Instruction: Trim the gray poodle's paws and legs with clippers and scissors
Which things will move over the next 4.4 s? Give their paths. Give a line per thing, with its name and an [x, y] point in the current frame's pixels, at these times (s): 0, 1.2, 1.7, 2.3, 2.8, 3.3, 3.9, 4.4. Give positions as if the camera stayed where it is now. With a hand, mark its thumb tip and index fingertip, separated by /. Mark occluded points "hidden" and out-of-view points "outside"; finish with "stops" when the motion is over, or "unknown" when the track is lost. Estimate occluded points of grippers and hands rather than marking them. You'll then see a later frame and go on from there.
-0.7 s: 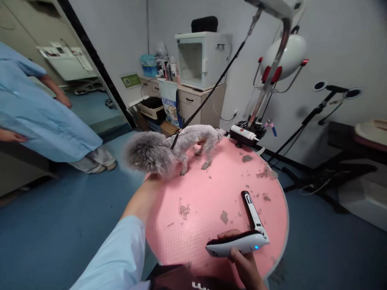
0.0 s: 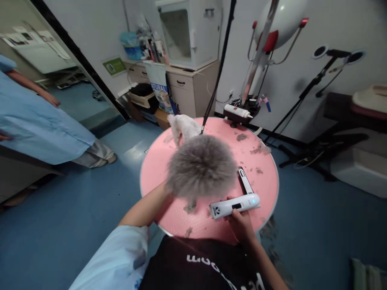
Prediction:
white clipper with blue light: [235, 206] [290, 255] [288, 249] [278, 253] [279, 261] [271, 259] [268, 271] [268, 272]
gray poodle: hidden [231, 156] [232, 161] [222, 154] [215, 153] [207, 148] [195, 153] [193, 153]
right hand: [233, 209]/[229, 202] [269, 242]/[280, 235] [265, 233]/[276, 227] [258, 242]/[272, 233] [256, 244]/[274, 238] [250, 240]/[268, 237] [244, 245]/[262, 241] [245, 245]/[265, 244]

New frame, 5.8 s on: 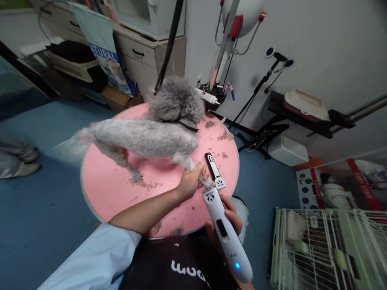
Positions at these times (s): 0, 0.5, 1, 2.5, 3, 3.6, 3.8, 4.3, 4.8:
white clipper with blue light: [227, 234] [228, 236] [229, 232] hidden [206, 205] [228, 207] [224, 206] [228, 206] [220, 204]
gray poodle: [152, 133] [153, 130] [154, 130] [159, 134] [163, 138] [169, 135] [168, 136] [163, 134] [163, 135]
left hand: [205, 161]/[203, 174] [205, 162]/[203, 174] [207, 163]/[204, 174] [206, 167]/[201, 180] [199, 170]/[195, 179] [182, 165]/[185, 177] [181, 167]/[184, 179] [176, 167]/[180, 181] [174, 174]/[175, 185]

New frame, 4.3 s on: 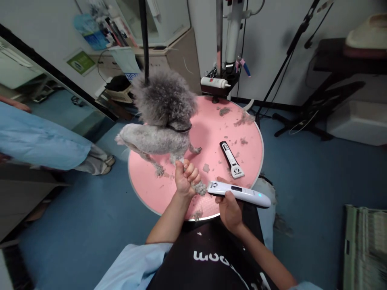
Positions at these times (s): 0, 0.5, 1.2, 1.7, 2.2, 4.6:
white clipper with blue light: [239, 193] [229, 190] [231, 191] [227, 191] [223, 190] [233, 186]
gray poodle: [161, 129] [161, 130] [163, 127] [174, 123] [169, 122] [187, 122]
left hand: [177, 156]/[185, 169] [175, 162]/[181, 173] [171, 162]/[179, 172] [164, 161]/[176, 172] [164, 161]/[174, 171] [234, 184]/[220, 178]
right hand: [225, 189]/[224, 180] [222, 187]/[222, 180] [226, 187]/[223, 184] [221, 188]/[218, 184] [217, 186]/[215, 182] [225, 199]/[234, 194]

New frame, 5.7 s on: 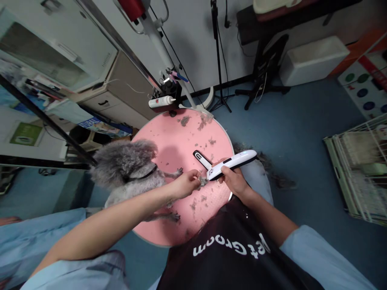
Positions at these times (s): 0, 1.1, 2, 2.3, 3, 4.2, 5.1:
white clipper with blue light: [232, 164] [229, 167] [226, 167] [221, 172] [193, 167] [218, 170] [204, 159]
gray poodle: [134, 182] [133, 188] [139, 187] [140, 189] [138, 195] [135, 195] [135, 203]
left hand: [200, 182]/[200, 181] [204, 185]/[201, 184] [199, 187]/[195, 188] [198, 192]/[193, 190] [191, 200]/[193, 192] [195, 190]/[190, 188] [186, 186]/[188, 190]
right hand: [220, 167]/[217, 166] [219, 169]/[218, 166] [218, 179]/[215, 164] [208, 186]/[206, 173] [191, 187]/[184, 178] [207, 182]/[208, 169] [200, 170]/[196, 160]

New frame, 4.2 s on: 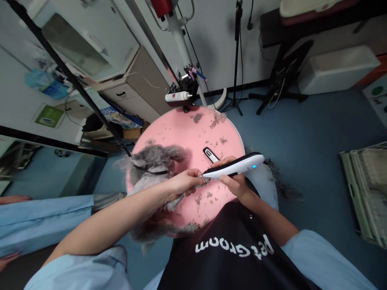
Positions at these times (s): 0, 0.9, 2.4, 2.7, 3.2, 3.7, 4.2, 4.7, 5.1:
white clipper with blue light: [233, 166] [219, 154] [228, 186] [231, 176] [237, 171] [232, 176] [235, 175] [231, 175] [234, 176]
gray poodle: [151, 179] [149, 186] [139, 195] [137, 195] stops
left hand: [208, 183]/[202, 180] [198, 178]/[199, 182] [197, 174]/[198, 180] [202, 180]/[197, 185] [201, 183]/[198, 181] [202, 186]/[200, 181] [202, 182]/[202, 178] stops
right hand: [221, 176]/[223, 164] [214, 163]/[210, 154] [207, 190]/[213, 174] [214, 180]/[219, 167] [225, 180]/[226, 165] [218, 186]/[221, 172] [218, 183]/[223, 170] [217, 187]/[217, 172] [224, 183]/[225, 171]

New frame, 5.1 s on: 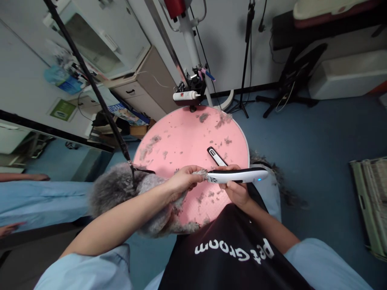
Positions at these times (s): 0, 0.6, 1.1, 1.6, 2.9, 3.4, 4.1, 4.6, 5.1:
white clipper with blue light: [237, 176] [240, 176] [237, 175] [234, 176] [226, 200] [237, 190] [234, 193] [236, 201] [231, 200]
right hand: [227, 182]/[228, 171] [225, 180]/[230, 170] [223, 179]/[227, 170] [221, 181]/[221, 171] [207, 197]/[215, 184] [217, 192]/[224, 181] [216, 196]/[221, 184] [217, 200]/[224, 188] [214, 203]/[222, 187]

